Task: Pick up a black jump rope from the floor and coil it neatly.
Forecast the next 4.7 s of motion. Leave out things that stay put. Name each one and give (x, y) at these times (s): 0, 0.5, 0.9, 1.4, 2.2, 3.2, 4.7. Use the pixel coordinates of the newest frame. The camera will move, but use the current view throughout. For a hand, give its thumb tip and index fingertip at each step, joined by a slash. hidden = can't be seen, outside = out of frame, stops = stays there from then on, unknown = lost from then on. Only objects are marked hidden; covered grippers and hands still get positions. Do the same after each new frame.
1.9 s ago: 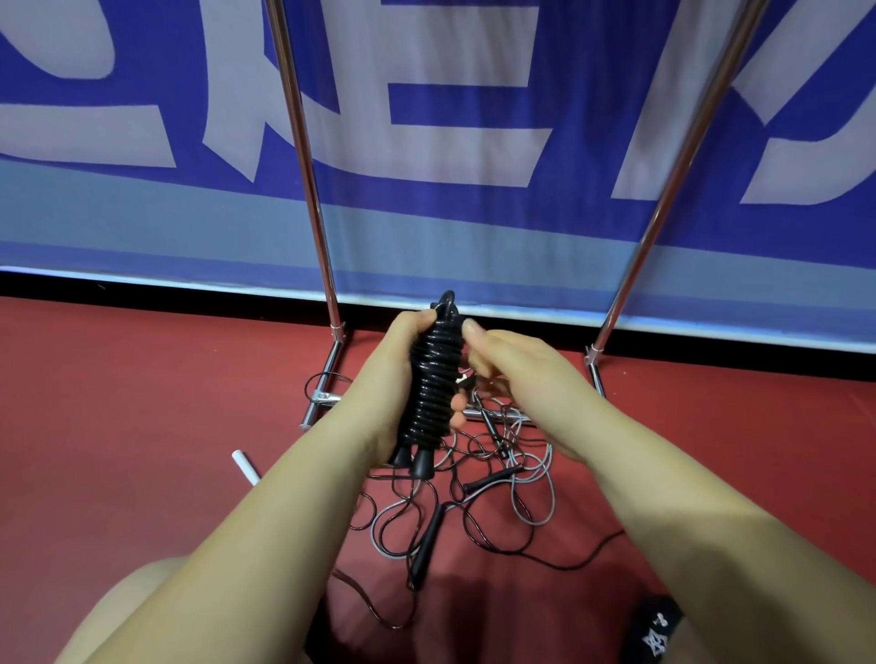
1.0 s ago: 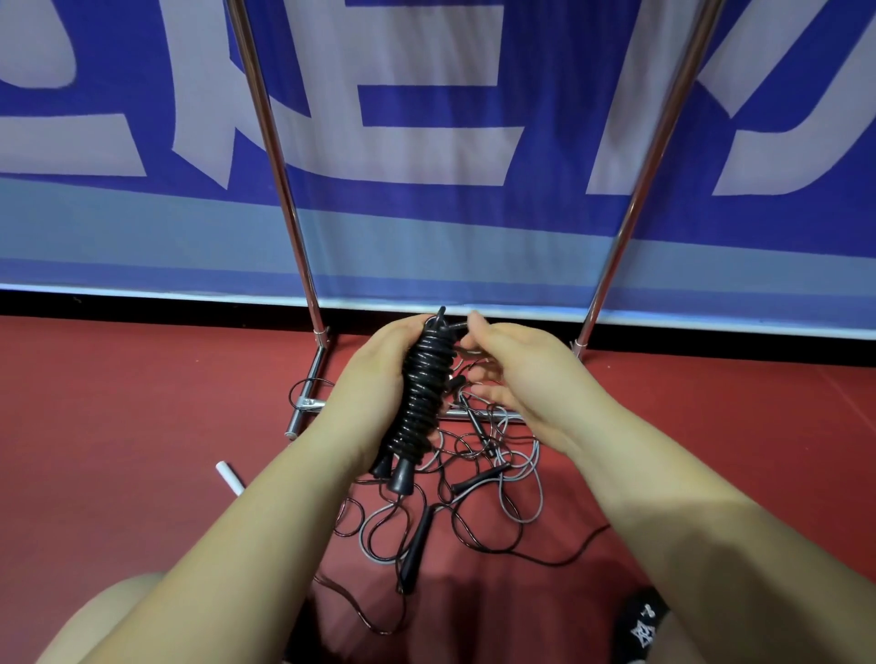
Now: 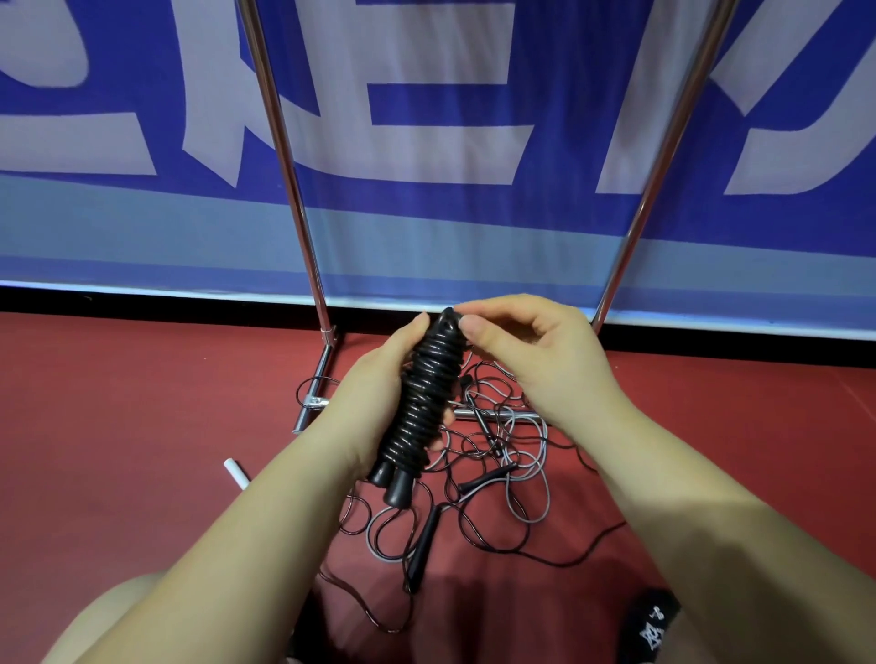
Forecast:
black jump rope: (422, 403) (417, 398) (413, 404) (410, 412) (419, 406) (419, 402) (451, 394)
left hand: (432, 310)/(463, 370) (425, 308)/(461, 356) (414, 295)/(450, 364) (436, 309)/(469, 364) (433, 297)/(473, 353) (408, 300)/(452, 360) (491, 329)/(480, 345)
right hand: (456, 322)/(454, 308) (457, 328)/(438, 304) (449, 339)/(439, 320) (441, 346)/(437, 337) (449, 338)/(452, 310) (473, 296)/(450, 325) (490, 295)/(485, 319)

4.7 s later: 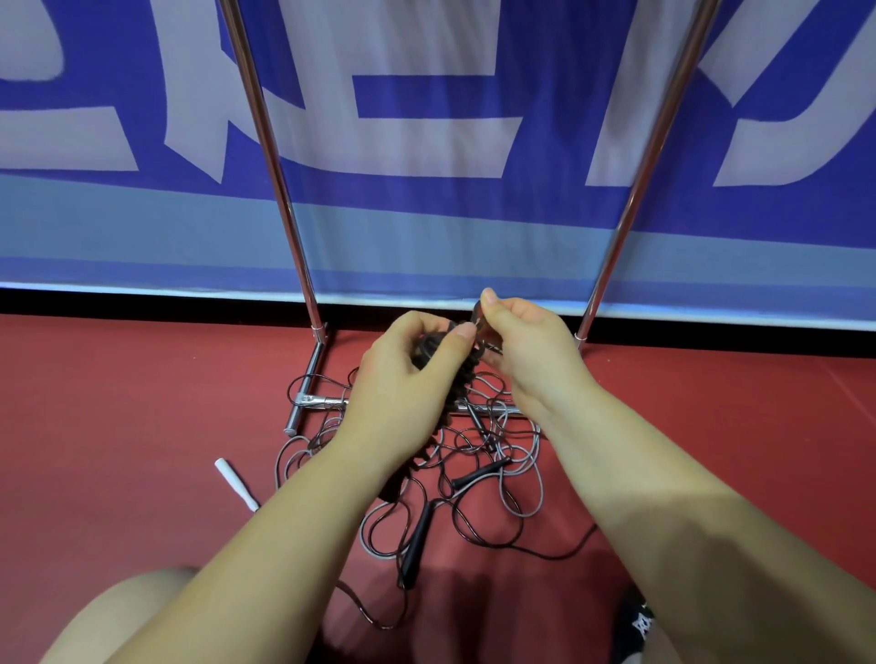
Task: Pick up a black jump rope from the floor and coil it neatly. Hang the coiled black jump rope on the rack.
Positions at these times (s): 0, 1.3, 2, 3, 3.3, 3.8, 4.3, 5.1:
black jump rope: (438, 390) (412, 416) hidden outside outside outside outside hidden
left hand: (476, 323)/(467, 341) (440, 338)/(440, 335) outside outside outside outside (492, 2)/outside (396, 426)/(384, 380)
right hand: (478, 289)/(472, 314) (433, 267)/(436, 306) outside outside outside outside (492, 49)/outside (435, 421)/(445, 371)

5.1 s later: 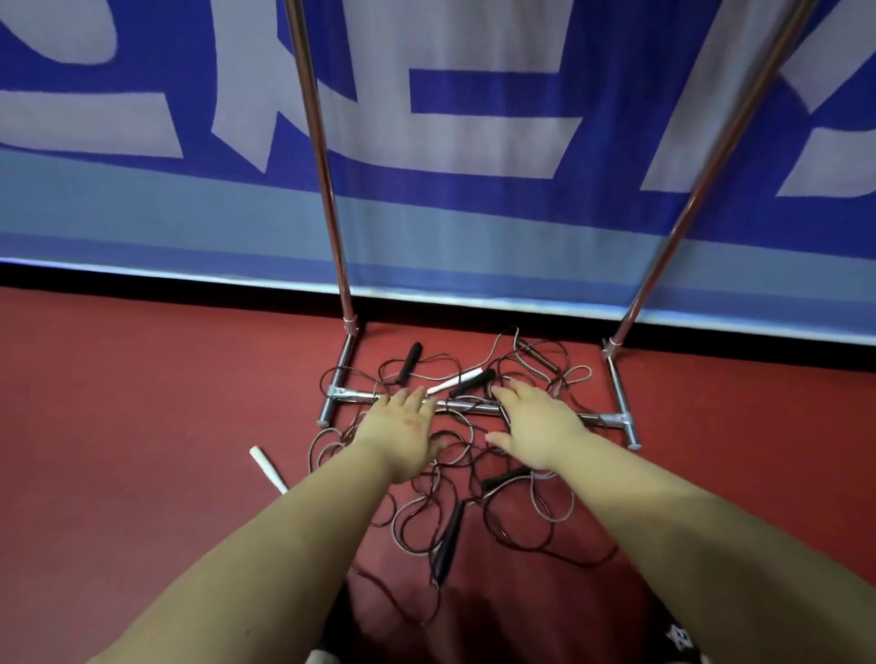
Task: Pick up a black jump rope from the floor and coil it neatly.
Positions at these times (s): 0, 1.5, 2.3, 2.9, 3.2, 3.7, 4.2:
black jump rope with slim handles: (472, 472) (446, 485) (477, 408) (541, 361) (537, 368) (516, 368) (519, 364)
left hand: (446, 434)/(433, 385) (434, 506)/(434, 501) (462, 384)/(452, 396) (521, 346)/(532, 368) (561, 378)/(564, 390) (505, 320)/(521, 341) (442, 279)/(483, 308)
right hand: (485, 431)/(494, 380) (456, 490)/(438, 473) (471, 435)/(484, 428) (556, 341)/(559, 336) (551, 318)/(554, 317) (527, 349)/(511, 388) (513, 371)/(510, 371)

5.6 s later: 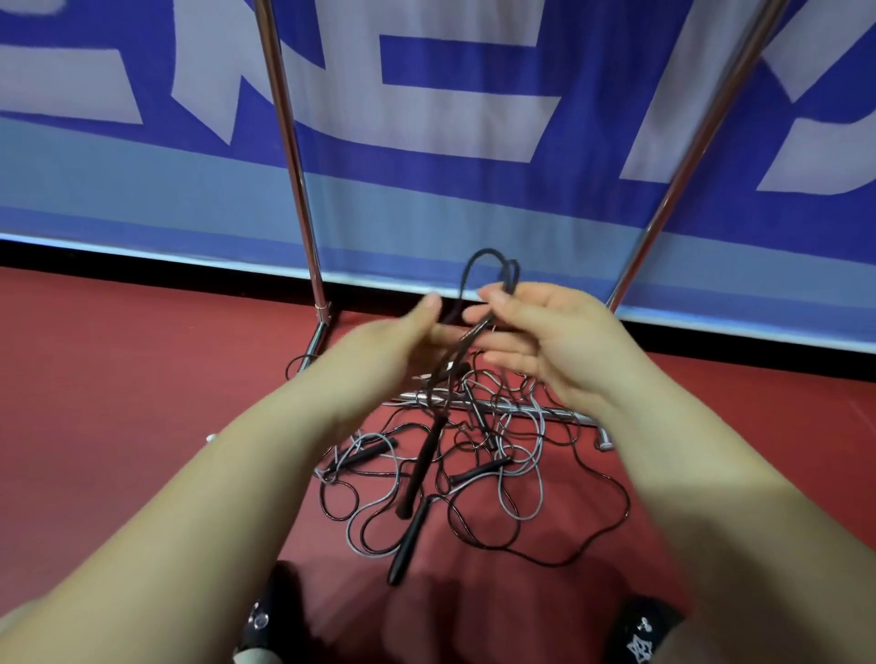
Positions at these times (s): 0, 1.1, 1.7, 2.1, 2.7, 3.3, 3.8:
black jump rope with slim handles: (458, 356) (445, 354) (428, 368) (464, 338) (415, 344) (447, 333) (461, 340)
left hand: (448, 291)/(481, 345) (441, 317)/(442, 331) (384, 261)/(393, 279) (493, 368)/(491, 379) (399, 302)/(412, 308) (439, 339)/(442, 360) (427, 319)/(441, 327)
right hand: (480, 293)/(472, 296) (469, 286)/(451, 326) (415, 366)/(415, 371) (471, 295)/(460, 307) (446, 389)/(441, 390) (499, 278)/(490, 278) (528, 279)/(525, 278)

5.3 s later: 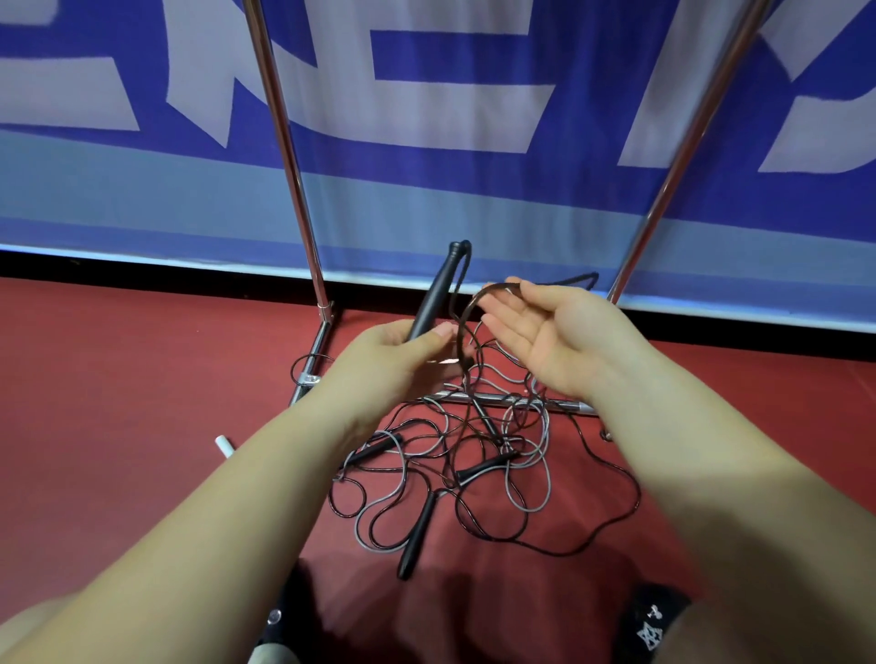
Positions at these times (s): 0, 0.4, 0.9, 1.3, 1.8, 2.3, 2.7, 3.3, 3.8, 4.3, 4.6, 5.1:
black jump rope with slim handles: (461, 342) (447, 341) (449, 352) (457, 354) (444, 357) (457, 345) (443, 351) (459, 344) (451, 347) (455, 359) (475, 346) (446, 357)
left hand: (455, 328)/(469, 333) (432, 303)/(444, 307) (403, 285)/(418, 286) (457, 333)/(471, 329) (413, 300)/(421, 303) (457, 333)/(465, 333) (428, 305)/(432, 308) (445, 310)/(459, 312) (444, 312)/(453, 306) (432, 293)/(442, 294) (476, 339)/(489, 337) (423, 289)/(430, 289)
right hand: (513, 285)/(501, 279) (466, 306)/(458, 344) (439, 348)/(450, 368) (501, 276)/(490, 284) (444, 395)/(448, 396) (502, 270)/(493, 275) (456, 328)/(456, 325) (495, 278)/(488, 289) (473, 309)/(469, 316) (477, 304)/(469, 315) (522, 262)/(509, 265) (458, 383)/(467, 384)

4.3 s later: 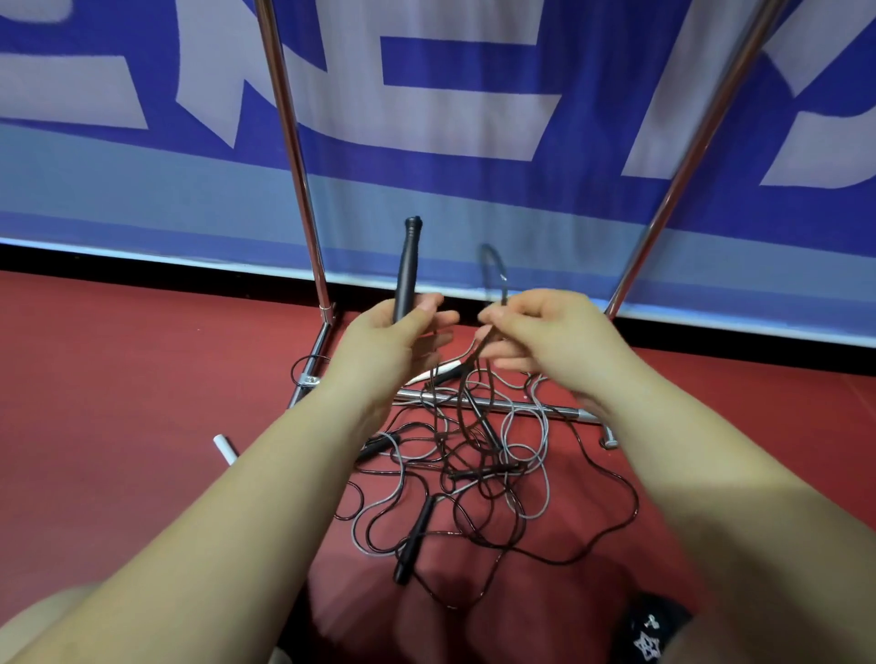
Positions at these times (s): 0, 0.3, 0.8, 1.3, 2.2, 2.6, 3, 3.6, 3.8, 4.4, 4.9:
black jump rope with slim handles: (458, 363) (479, 350) (450, 360) (453, 352) (455, 372) (472, 346) (455, 374) (452, 370) (474, 355) (483, 346) (510, 371)
left hand: (438, 297)/(447, 298) (480, 343)/(493, 342) (428, 292)/(435, 293) (458, 318)/(470, 313) (432, 296)/(446, 295) (477, 339)/(487, 340) (443, 306)/(452, 309) (441, 300)/(455, 302) (471, 332)/(491, 342) (483, 372)/(503, 377) (500, 413)/(526, 406)
right hand: (481, 308)/(474, 320) (527, 268)/(514, 271) (461, 387)/(469, 388) (515, 278)/(503, 287) (475, 314)/(470, 325) (552, 259)/(542, 263) (464, 337)/(467, 357) (498, 303)/(491, 308) (535, 282)/(527, 279) (600, 245)/(588, 284) (569, 267)/(561, 335)

